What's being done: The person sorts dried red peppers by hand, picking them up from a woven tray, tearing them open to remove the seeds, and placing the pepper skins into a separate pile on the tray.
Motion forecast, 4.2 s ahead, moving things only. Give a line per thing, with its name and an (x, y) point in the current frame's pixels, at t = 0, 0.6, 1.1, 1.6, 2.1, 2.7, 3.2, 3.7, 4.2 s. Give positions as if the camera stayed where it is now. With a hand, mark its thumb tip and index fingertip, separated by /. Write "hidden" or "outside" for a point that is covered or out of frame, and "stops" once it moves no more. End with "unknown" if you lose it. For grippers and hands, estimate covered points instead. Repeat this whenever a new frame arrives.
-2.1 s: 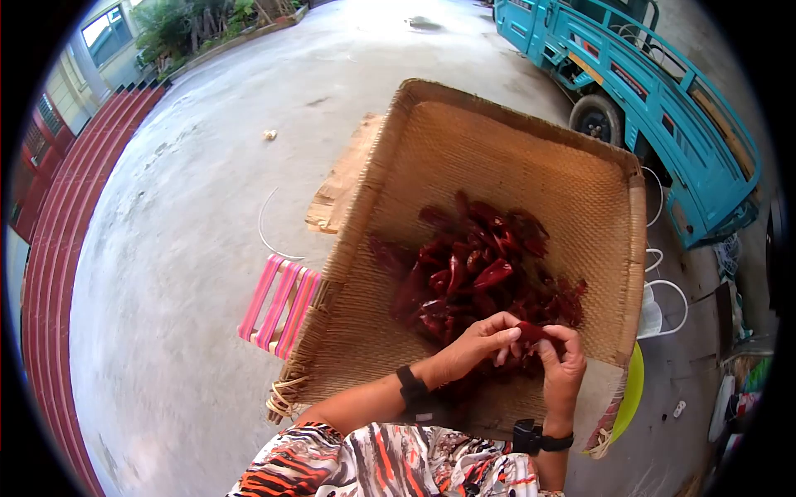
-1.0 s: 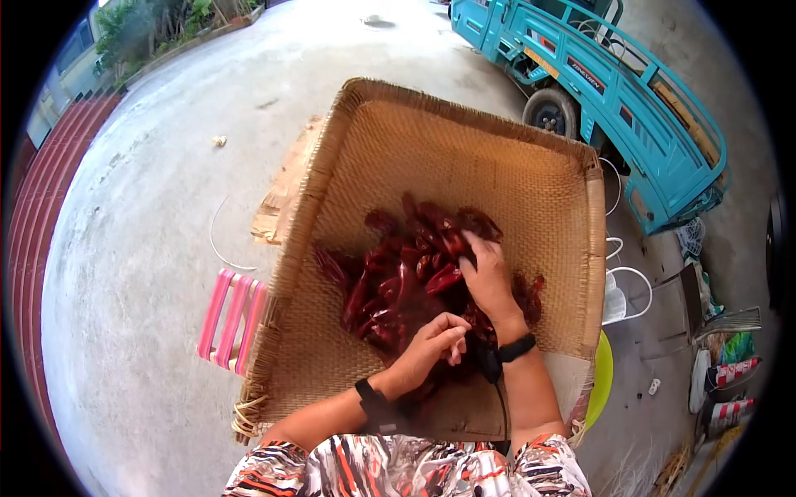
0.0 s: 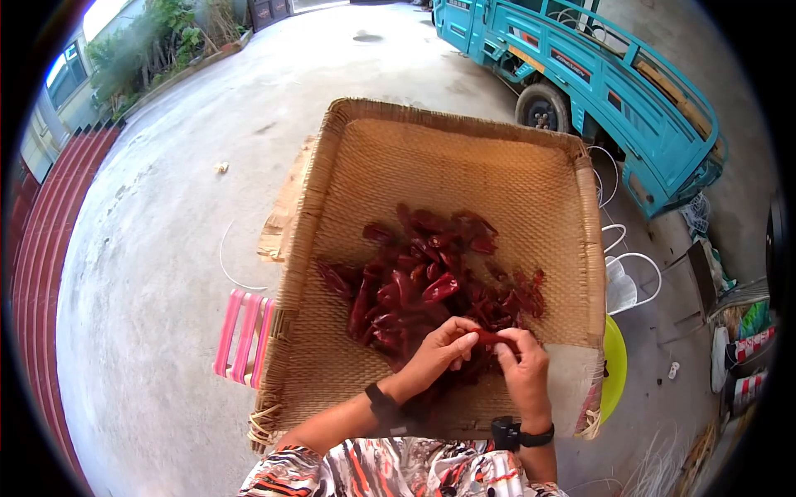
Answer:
dried red pepper: hidden hidden hidden (490, 303) (474, 332) (488, 334) hidden hidden hidden
bunch of dried red peppers: (413, 276) (413, 276) (413, 276) (413, 276) (413, 276) (413, 276) (413, 276) (413, 276) (393, 308)
left hand: (473, 334)/(475, 332) (469, 336)/(473, 332) (463, 329)/(471, 330) (462, 327)/(471, 327) (466, 327)/(468, 338) (465, 324)/(473, 328) (464, 330)/(468, 331) (472, 354)/(463, 378) (471, 388)/(451, 400)
right hand: (500, 346)/(504, 334) (568, 322)/(579, 303) (445, 253)/(440, 230) (488, 310)/(498, 287) (477, 347)/(488, 323) (505, 347)/(511, 337) (600, 350)/(617, 335) (419, 256)/(418, 226) (388, 304)/(389, 284)

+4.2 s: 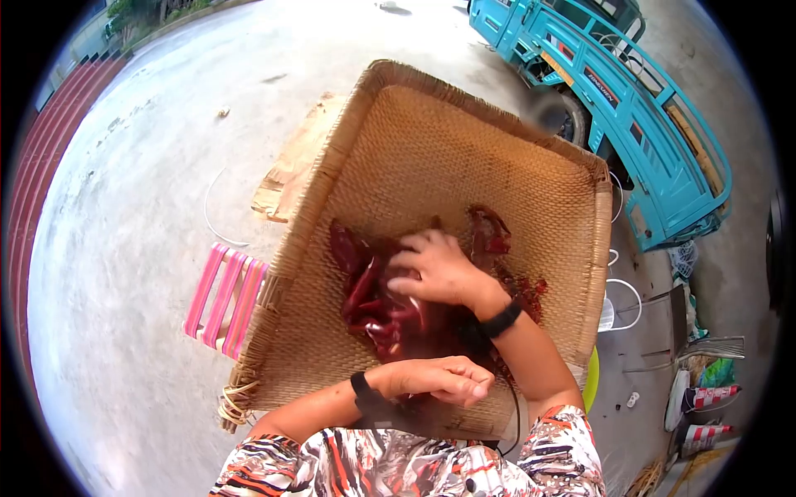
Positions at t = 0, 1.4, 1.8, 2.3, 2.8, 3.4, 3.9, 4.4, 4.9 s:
dried red pepper: hidden hidden (486, 312) (485, 353) (603, 368) hidden hidden hidden hidden
dried red pepper: hidden hidden hidden hidden hidden (509, 292) (494, 345) (526, 349) hidden
bunch of dried red peppers: (396, 292) (392, 316) (438, 307) stops
left hand: (486, 394)/(459, 402) (481, 404)/(464, 401) (481, 353)/(487, 361) (480, 339)/(480, 354) (488, 351)/(490, 356) (489, 351)/(486, 357) (488, 348)/(484, 347) (492, 360)/(494, 355) (487, 370)/(479, 373)
right hand: (396, 288)/(398, 266) (390, 279)/(380, 261) (499, 315)/(498, 300) (493, 361)/(497, 349) (604, 376)/(611, 372) (500, 314)/(506, 304) (496, 364)/(506, 340) (538, 362)/(534, 353) (575, 358)/(567, 345)

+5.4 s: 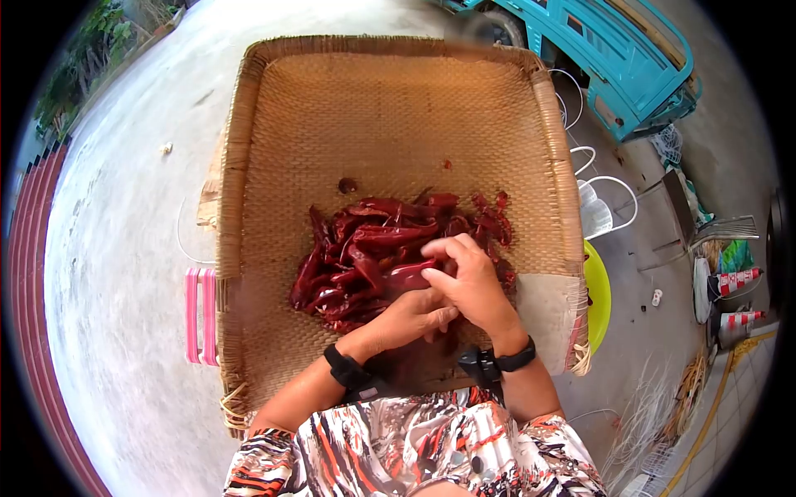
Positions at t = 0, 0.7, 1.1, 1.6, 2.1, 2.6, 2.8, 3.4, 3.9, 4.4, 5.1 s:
glossy bright red dried pepper: (412, 272) (453, 263) (472, 295) (615, 280) hidden hidden hidden hidden hidden hidden hidden
dried red pepper: hidden hidden hidden hidden hidden (393, 331) (465, 277) (454, 290) (444, 286) (591, 291) (471, 295)
left hand: (455, 310)/(456, 313) (452, 296)/(458, 288) (459, 316)/(452, 321) (402, 254)/(434, 259) (338, 247)/(372, 282) (329, 247)/(363, 279) (329, 244)/(360, 276) (439, 283)/(439, 288) (403, 254)/(417, 257) (422, 268)/(442, 257) (463, 308)/(466, 291)
right hand: (430, 272)/(431, 253) (456, 293)/(457, 290) (470, 286)/(468, 279) (613, 278)/(626, 271) (406, 360)/(373, 349) (416, 331)/(411, 319) (474, 288)/(476, 266) (448, 301)/(455, 280) (456, 310)/(463, 291) (604, 289)/(595, 279) (475, 302)/(486, 282)

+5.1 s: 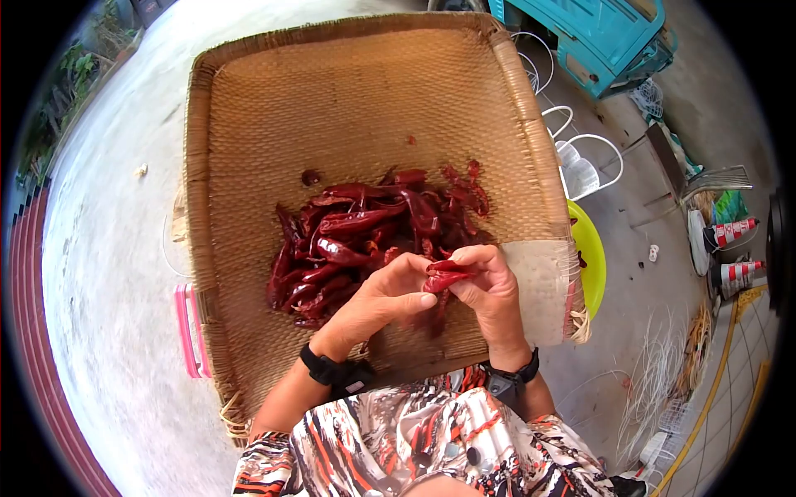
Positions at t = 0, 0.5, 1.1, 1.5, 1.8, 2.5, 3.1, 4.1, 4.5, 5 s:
dried red pepper: (445, 275) (465, 259) hidden hidden hidden hidden hidden hidden hidden hidden
dark red dried pepper: (420, 212) (420, 212) (420, 212) (422, 214) (425, 244) (612, 241) hidden hidden hidden hidden
left hand: (436, 290)/(440, 271) (433, 283)/(439, 283) (381, 248)/(384, 272) (385, 249)/(394, 255) (402, 257)/(403, 257) (391, 255)/(394, 276) (415, 265)/(412, 251) (383, 252)/(394, 260) (378, 249)/(386, 259) (403, 259)/(408, 253)
right hand: (451, 281)/(460, 258) (479, 262)/(480, 242) (497, 236)/(491, 230) (426, 224)/(431, 200) (427, 253)/(428, 241) (614, 248)/(606, 236) (443, 271)/(439, 252) (584, 253)/(593, 238) (436, 283)/(438, 264) (459, 278)/(460, 266)

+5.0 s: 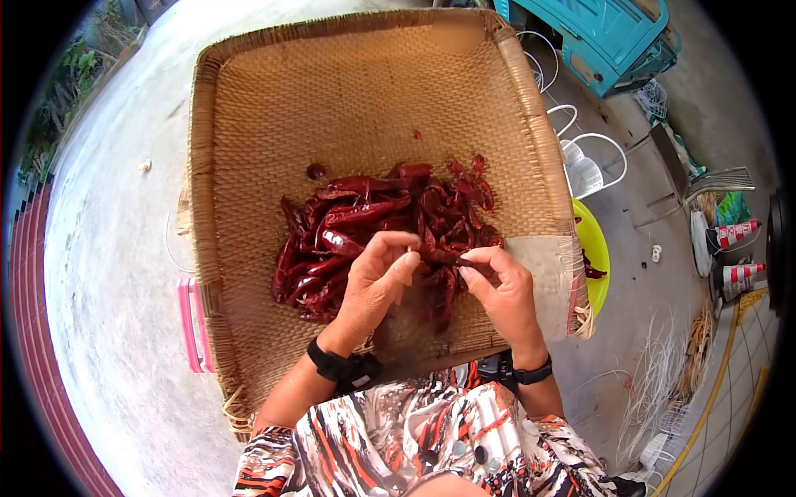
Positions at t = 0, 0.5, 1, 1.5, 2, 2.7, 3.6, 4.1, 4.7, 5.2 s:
thin dried red pepper: (443, 257) (546, 218) hidden hidden hidden hidden hidden hidden hidden hidden
long dried red pepper: (366, 212) (366, 212) (366, 212) (376, 212) (424, 264) hidden hidden hidden hidden hidden
dried red pepper: hidden hidden hidden hidden hidden hidden (379, 206) (434, 245) (429, 264) (528, 229)
left hand: (410, 252)/(415, 246) (388, 243)/(411, 246) (403, 260)/(398, 291) (408, 264)/(405, 286) (400, 246)/(401, 259) (404, 249)/(413, 247) (413, 252)/(413, 269) (422, 256)/(420, 256) (439, 289)/(441, 270) (437, 285)/(432, 277)
right hand: (466, 272)/(467, 260) (547, 242)/(544, 233) (448, 235)/(444, 223) (400, 221)/(395, 200) (444, 275)/(443, 256) (600, 246)/(592, 234) (414, 209)/(396, 192) (448, 241)/(445, 213) (436, 257)/(427, 238) (540, 232)/(539, 217)

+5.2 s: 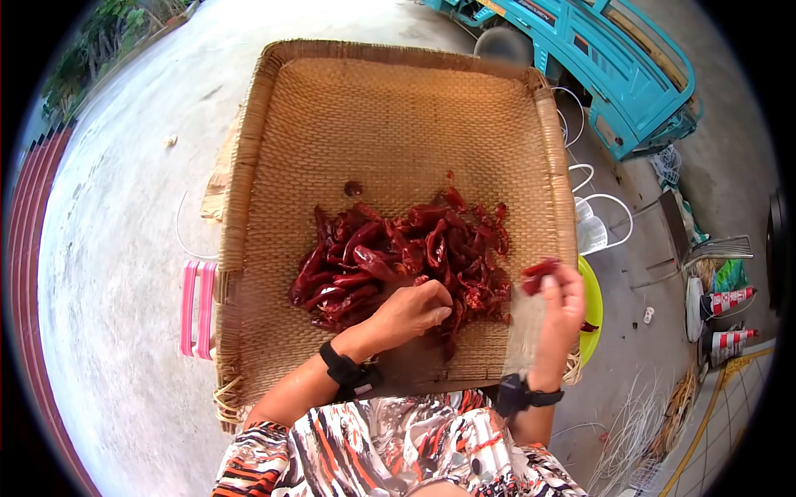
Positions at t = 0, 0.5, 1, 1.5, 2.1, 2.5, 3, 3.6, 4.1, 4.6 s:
small dried red pepper: (454, 199) (454, 199) (460, 199) (447, 298) (592, 279) hidden hidden hidden hidden hidden
dried red pepper: hidden hidden hidden hidden hidden hidden (452, 219) (463, 215) (452, 283) (456, 282)
left hand: (451, 313)/(447, 305) (448, 312)/(445, 308) (448, 310)/(446, 306) (444, 288)/(441, 297) (447, 305)/(445, 306) (446, 301)/(443, 305) (445, 302)/(444, 305) (445, 299)/(443, 302) (438, 279)/(437, 288) (433, 275)/(441, 285)
right hand: (549, 278)/(550, 265) (521, 251)/(526, 233) (462, 205)/(464, 192) (450, 303)/(451, 289) (593, 290)/(602, 282) (480, 241)/(487, 222) (447, 227)/(451, 216) (482, 231)/(483, 217) (472, 304)/(472, 289) (476, 299)/(473, 293)

